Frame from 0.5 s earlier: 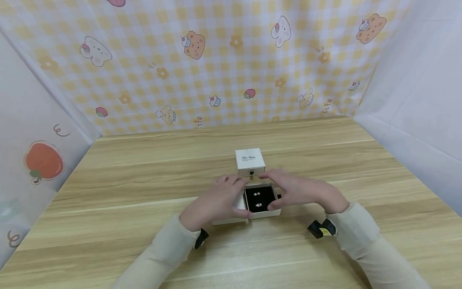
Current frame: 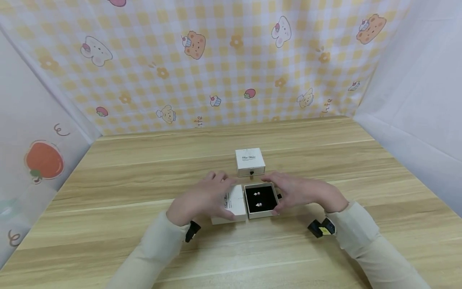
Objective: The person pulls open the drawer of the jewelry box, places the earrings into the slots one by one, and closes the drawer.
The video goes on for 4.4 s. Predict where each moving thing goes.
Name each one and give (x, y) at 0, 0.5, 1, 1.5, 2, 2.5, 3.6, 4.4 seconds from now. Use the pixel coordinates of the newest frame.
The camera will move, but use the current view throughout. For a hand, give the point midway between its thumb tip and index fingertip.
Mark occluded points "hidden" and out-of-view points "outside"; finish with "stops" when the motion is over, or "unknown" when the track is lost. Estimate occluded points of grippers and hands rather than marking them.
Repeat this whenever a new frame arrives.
black-lined jewelry box drawer: (261, 201) (261, 201) (261, 200) (260, 200) (258, 201) (255, 201) (250, 201) (248, 201)
left hand: (236, 200) (225, 202) stops
right hand: (264, 197) (265, 198) (264, 199) (264, 199) (262, 200) (259, 199) (246, 200) (242, 200)

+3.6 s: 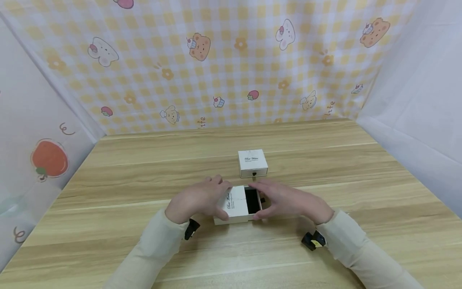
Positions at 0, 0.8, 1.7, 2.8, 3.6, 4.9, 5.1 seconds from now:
white jewelry box with black lettering: (232, 205) (232, 204) (232, 205) (237, 204) (237, 198) (230, 185) (227, 182)
left hand: (228, 205) (228, 205) (228, 205) (231, 201) (223, 199) (218, 195) (216, 190)
right hand: (248, 201) (244, 201) (243, 200) (248, 199) (250, 202) (240, 196) (238, 191)

